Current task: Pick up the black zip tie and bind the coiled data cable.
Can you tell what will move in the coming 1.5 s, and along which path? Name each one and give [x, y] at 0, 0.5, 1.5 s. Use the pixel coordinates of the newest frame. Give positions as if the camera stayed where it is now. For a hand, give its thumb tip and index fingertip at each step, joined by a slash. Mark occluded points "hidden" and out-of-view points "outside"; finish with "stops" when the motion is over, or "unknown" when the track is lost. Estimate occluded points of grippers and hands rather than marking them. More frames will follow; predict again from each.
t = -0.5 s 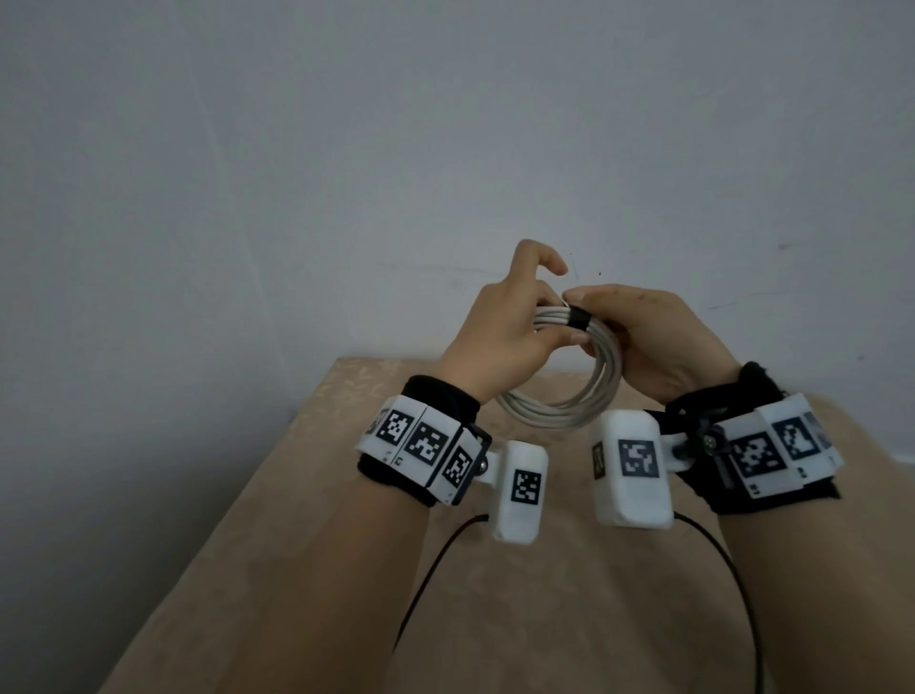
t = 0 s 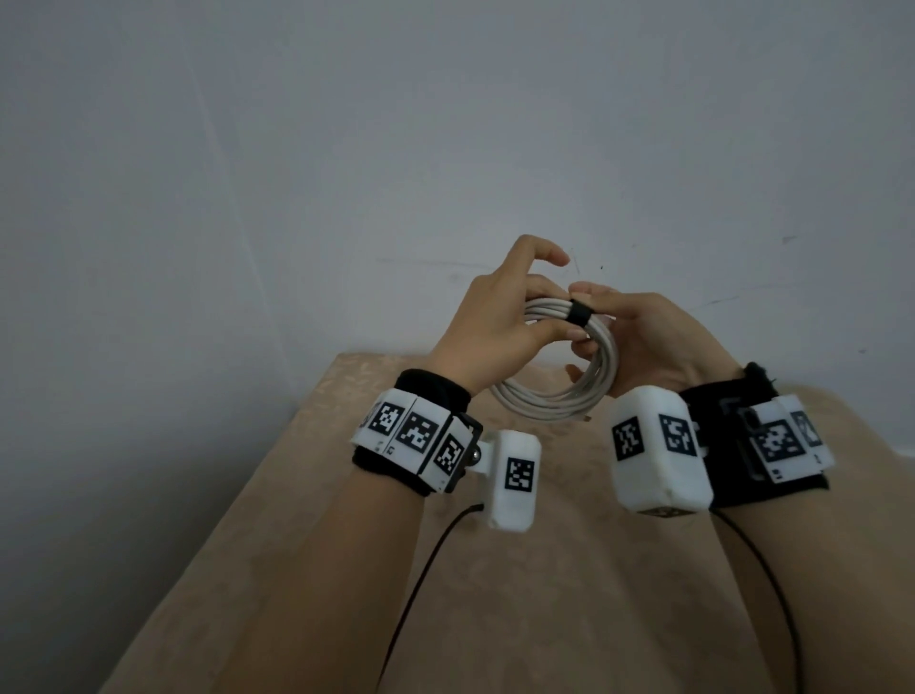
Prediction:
coiled white data cable with black tie: [553, 359] [532, 352] [514, 390]
left hand: [586, 327]/[565, 265] [540, 301]/[531, 285] [472, 367]/[469, 355]
right hand: [570, 300]/[566, 294] [562, 273]/[544, 289] [547, 365]/[540, 375]

